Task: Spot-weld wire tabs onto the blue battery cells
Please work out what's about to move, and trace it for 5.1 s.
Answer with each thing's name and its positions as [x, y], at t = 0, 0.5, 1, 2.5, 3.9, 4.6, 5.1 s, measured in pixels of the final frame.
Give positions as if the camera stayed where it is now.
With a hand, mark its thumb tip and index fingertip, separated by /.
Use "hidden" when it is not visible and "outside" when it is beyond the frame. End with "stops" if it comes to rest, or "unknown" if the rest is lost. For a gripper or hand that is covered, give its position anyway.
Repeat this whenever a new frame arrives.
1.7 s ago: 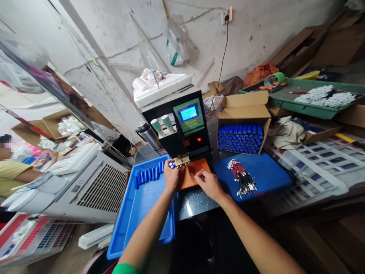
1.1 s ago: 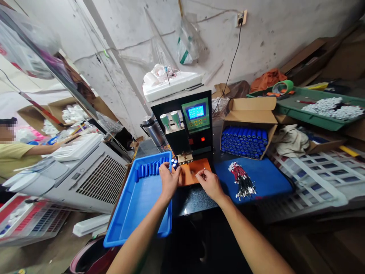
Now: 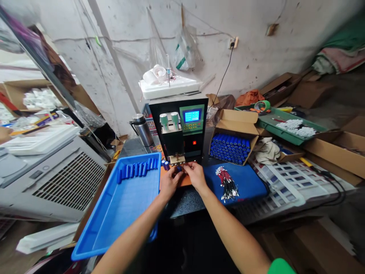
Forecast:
left hand: [183, 172]/[183, 167] [182, 171]/[182, 166] [182, 171]/[183, 166] [180, 181]/[180, 183] [183, 173]/[183, 171] stops
right hand: [184, 164]/[183, 166] [181, 164]/[181, 166] [181, 165]/[181, 166] [184, 171]/[186, 173] [189, 165]/[190, 169] [184, 164]/[184, 168] [181, 164]/[183, 169]

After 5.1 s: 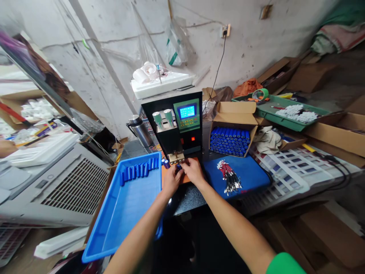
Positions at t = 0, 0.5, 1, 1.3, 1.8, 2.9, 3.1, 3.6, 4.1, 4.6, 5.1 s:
blue battery cell: [179, 167] [179, 167] [179, 167] [178, 166] [196, 169] [246, 130] [246, 129] [249, 129] hidden hidden hidden
red and black wire lead with tabs: [183, 163] [183, 163] [183, 163] [183, 163] [201, 170] hidden hidden hidden hidden hidden hidden
red and black wire lead with tabs: hidden hidden hidden hidden hidden hidden hidden hidden [219, 156] [228, 145] [194, 167]
left hand: [182, 169]/[183, 169] [182, 169]/[183, 168] [183, 169]/[183, 167] [183, 169]/[183, 167] [193, 170]/[193, 167] [188, 184]/[193, 182] [190, 184]/[194, 183] [192, 185]/[194, 184] [192, 184]/[194, 184] [191, 184]/[194, 182] [187, 178]/[188, 175]
right hand: [181, 162]/[183, 166] [181, 162]/[183, 166] [181, 162]/[183, 167] [182, 163]/[184, 168] [200, 170]/[198, 171] [247, 133]/[245, 126] [247, 133]/[246, 125] [247, 137]/[246, 129] [220, 154]/[220, 157] [226, 139]/[227, 142] [193, 160]/[194, 163]

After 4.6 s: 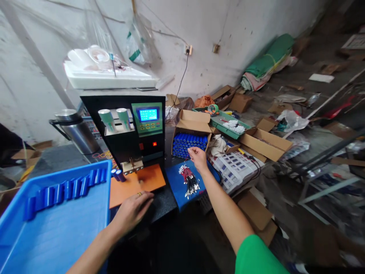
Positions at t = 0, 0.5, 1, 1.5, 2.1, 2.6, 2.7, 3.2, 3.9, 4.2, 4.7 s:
blue battery cell: [115, 174] [115, 174] [115, 174] [106, 185] [114, 190] [134, 183] stops
red and black wire lead with tabs: [189, 155] [154, 181] [145, 188] [149, 184] [148, 183] [147, 178] [146, 178] [143, 176] [144, 176] [144, 177] [146, 182]
left hand: [151, 201]/[154, 198] [146, 194]/[147, 192] [141, 193]/[140, 197] [116, 188]/[112, 176] [124, 190]/[123, 184] [141, 185]/[142, 181] stops
right hand: [188, 149]/[189, 152] [153, 173]/[155, 175] [141, 190]/[143, 192] [143, 187]/[146, 188] [144, 182]/[146, 184] [144, 177]/[145, 179] [143, 176]/[143, 178] [139, 176]/[140, 179] [139, 176]/[140, 180] [140, 177]/[140, 179] [144, 181]/[149, 187]

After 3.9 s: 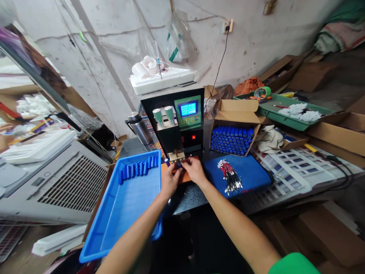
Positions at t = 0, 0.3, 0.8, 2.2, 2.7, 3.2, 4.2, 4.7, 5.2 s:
red and black wire lead with tabs: [185, 161] [185, 162] [187, 166] [191, 167] [192, 166] [191, 166] [184, 160] stops
left hand: [182, 168]/[182, 162] [182, 168]/[183, 163] [182, 168]/[182, 164] [185, 177]/[185, 168] [185, 173]/[183, 164] [184, 168]/[182, 171] [183, 168]/[183, 163] stops
right hand: [181, 161]/[182, 164] [182, 162]/[182, 163] [185, 165]/[190, 172] [191, 165]/[191, 167] [191, 163]/[191, 165] [190, 162]/[191, 165] [182, 161]/[182, 164] stops

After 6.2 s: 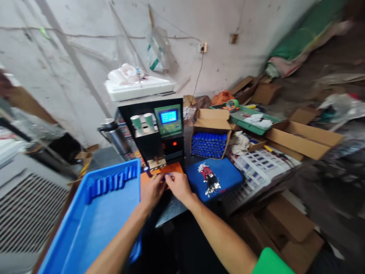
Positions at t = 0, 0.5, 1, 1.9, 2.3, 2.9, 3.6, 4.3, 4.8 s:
blue battery cell: [168, 176] [221, 139] [220, 134] hidden hidden hidden hidden hidden hidden
blue battery cell: [148, 172] [148, 172] [148, 172] [148, 172] [148, 172] [148, 172] [150, 181] [159, 176] [161, 175]
red and black wire lead with tabs: hidden hidden hidden [204, 161] [210, 153] [173, 174] [172, 176] [173, 173] [170, 171]
left hand: [165, 180]/[166, 176] [168, 177]/[167, 175] [168, 178]/[168, 175] [169, 177]/[169, 176] [169, 178]/[170, 176] [169, 183]/[170, 180] [159, 178]/[156, 185] [164, 176]/[164, 177] [166, 177]/[167, 174]
right hand: [167, 175]/[167, 182] [221, 143]/[220, 136] [221, 136]/[220, 131] [206, 160]/[206, 161] [210, 145]/[210, 148] [172, 164]/[173, 170] [168, 174]/[170, 176] [170, 171]/[171, 173] [168, 168]/[169, 172]

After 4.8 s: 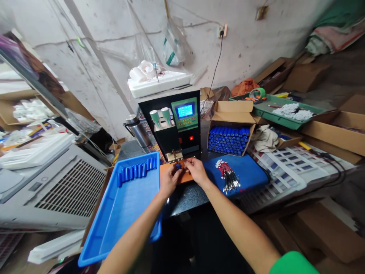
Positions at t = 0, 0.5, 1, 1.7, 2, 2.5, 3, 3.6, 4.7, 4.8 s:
red and black wire lead with tabs: [186, 163] [183, 162] [183, 163] [183, 162] [183, 163] [186, 165] [187, 165] [183, 171] [187, 165] [187, 165]
left hand: [182, 169]/[183, 166] [181, 169]/[183, 164] [182, 169]/[182, 164] [182, 169]/[183, 163] [182, 169]/[183, 164] [176, 170]/[178, 166] [179, 176]/[180, 179] [181, 174]/[181, 175] [180, 168]/[180, 170] [180, 168]/[180, 169]
right hand: [184, 160]/[184, 164] [180, 161]/[180, 163] [180, 161]/[180, 163] [179, 161]/[179, 163] [182, 164]/[183, 165] [184, 164]/[188, 169] [185, 163]/[188, 168] [182, 170]/[183, 172] [187, 162]/[188, 165] [187, 162]/[187, 165]

